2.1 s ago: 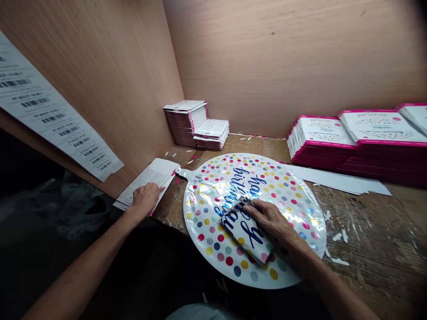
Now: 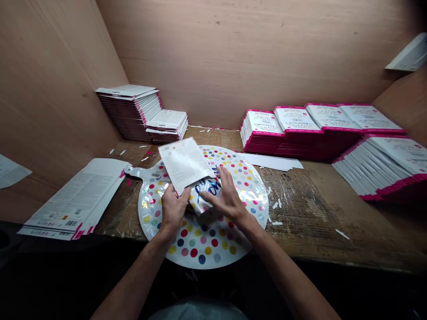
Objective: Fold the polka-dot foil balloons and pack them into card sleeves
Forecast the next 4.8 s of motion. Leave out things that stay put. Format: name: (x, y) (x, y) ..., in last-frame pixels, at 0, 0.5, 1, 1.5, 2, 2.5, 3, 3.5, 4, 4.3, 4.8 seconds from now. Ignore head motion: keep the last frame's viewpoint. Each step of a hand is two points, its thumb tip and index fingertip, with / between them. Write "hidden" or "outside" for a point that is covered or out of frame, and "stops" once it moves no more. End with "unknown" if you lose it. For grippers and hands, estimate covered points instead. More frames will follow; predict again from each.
polka-dot foil balloon: (206, 196) (205, 219) hidden hidden hidden hidden hidden hidden hidden hidden hidden
white card sleeve: (185, 164) (193, 178) (201, 182) (227, 211) (228, 222) (237, 220) (246, 225) (246, 223) (242, 223) (245, 227) (243, 214)
left hand: (193, 186)/(186, 183) (166, 182)/(205, 178) (180, 186)/(207, 183) (224, 206)/(225, 190) (227, 213)/(229, 198) (231, 212)/(232, 198) (241, 220)/(241, 203) (242, 216)/(242, 199) (243, 216)/(246, 202) (242, 223)/(239, 211) (230, 231)/(223, 237)
right hand: (204, 194)/(215, 172) (209, 225)/(195, 211) (196, 219)/(187, 200) (234, 235)/(226, 232) (228, 233)/(229, 232) (228, 234)/(234, 233) (246, 240)/(247, 243) (244, 239)/(243, 237) (258, 280)/(267, 280) (259, 267)/(250, 253) (251, 238)/(246, 235)

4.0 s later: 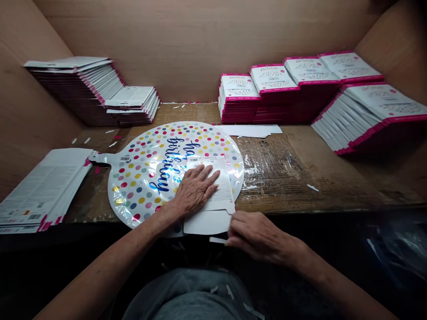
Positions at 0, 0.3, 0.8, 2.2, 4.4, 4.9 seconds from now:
white card sleeve: (209, 192) (209, 192) (210, 181) (122, 95) stops
polka-dot foil balloon: (175, 173) (175, 173) (175, 173) (175, 173) (194, 176) (196, 174)
left hand: (216, 186)/(220, 174) (211, 192)/(211, 183) (201, 201)/(197, 208) (110, 104)/(110, 109) unknown
right hand: (226, 238)/(236, 238) (229, 228)/(219, 217) (220, 204)/(217, 203) (156, 212)/(151, 210) (208, 148)/(210, 153) (202, 157)/(201, 152)

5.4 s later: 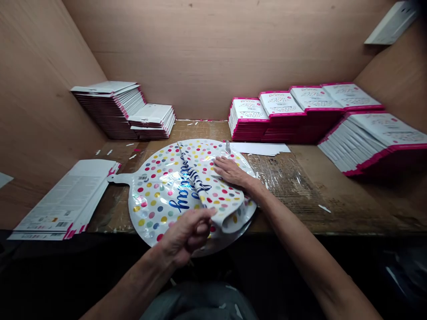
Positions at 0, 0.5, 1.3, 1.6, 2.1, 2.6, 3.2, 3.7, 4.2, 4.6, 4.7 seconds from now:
polka-dot foil balloon: (215, 185) (210, 174) (206, 181) (206, 185) (210, 185) (211, 155) (206, 156) (211, 165) (193, 196) (189, 181) (192, 182)
left hand: (217, 209)/(204, 225) (203, 191)/(191, 207) (162, 178)/(151, 168) (202, 169)/(204, 159) (205, 179)/(206, 175) (186, 165)/(186, 162) (194, 169)/(186, 159) (193, 168)/(192, 176) (168, 192)/(167, 191) (170, 196)/(176, 190) (174, 188)/(177, 190)
right hand: (217, 167)/(215, 160) (227, 209)/(242, 181) (216, 223)/(203, 206) (222, 226)/(207, 209) (237, 193)/(223, 187) (229, 141)/(231, 149) (221, 167)/(217, 161) (212, 190)/(211, 187) (209, 204)/(196, 197) (210, 184)/(204, 189) (209, 184)/(206, 188)

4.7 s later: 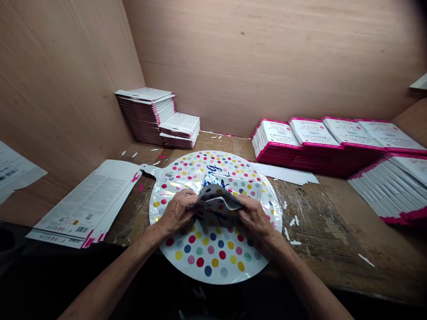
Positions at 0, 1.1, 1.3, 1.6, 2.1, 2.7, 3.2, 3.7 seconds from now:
polka-dot foil balloon: (219, 201) (211, 214) (211, 211) (208, 197) (206, 194) (211, 210) (227, 232) (227, 230)
left hand: (200, 205)/(202, 207) (197, 219)/(211, 208) (200, 224)/(210, 206) (200, 208)/(201, 201) (195, 192)/(188, 182) (198, 191)/(192, 181) (128, 193)/(119, 193) (116, 193)/(108, 202)
right hand: (238, 206)/(233, 210) (231, 234)/(216, 226) (230, 234)/(213, 226) (223, 190)/(221, 195) (216, 182)/(217, 187) (210, 197)/(210, 192) (220, 209)/(231, 217) (224, 208)/(233, 217)

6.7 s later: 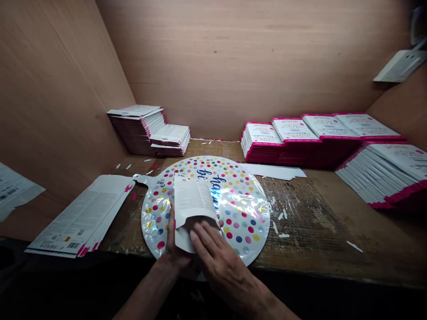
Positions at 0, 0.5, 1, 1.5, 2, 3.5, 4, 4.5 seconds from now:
white card sleeve: (194, 206) (229, 227) (232, 228) (240, 227) (236, 217) (173, 144) (171, 133) (171, 133)
left hand: (196, 212)/(214, 215) (226, 224)/(228, 211) (229, 226)/(229, 213) (234, 228)/(235, 214) (234, 252)/(233, 254) (163, 148)/(160, 152) (166, 201)/(164, 191) unknown
right hand: (205, 250)/(193, 233) (237, 251)/(232, 248) (230, 241)/(233, 241) (261, 277)/(251, 261) (251, 252)/(249, 255) (187, 278)/(182, 273) (169, 208)/(175, 216) (142, 192)/(145, 192)

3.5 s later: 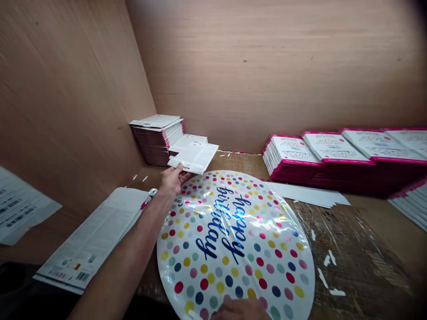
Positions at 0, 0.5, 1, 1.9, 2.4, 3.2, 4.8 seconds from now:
white card sleeve: (194, 156) (191, 143) stops
polka-dot foil balloon: (232, 236) (232, 236) (236, 236) (238, 238) (244, 238) (260, 245) (246, 202)
left hand: (186, 162)/(183, 166) (187, 225)/(185, 212) unknown
right hand: outside (192, 236)/(198, 246) (161, 210)/(164, 210) (257, 207)/(261, 216) (254, 229)/(251, 218) (297, 262)/(277, 253) (290, 211)/(290, 218)

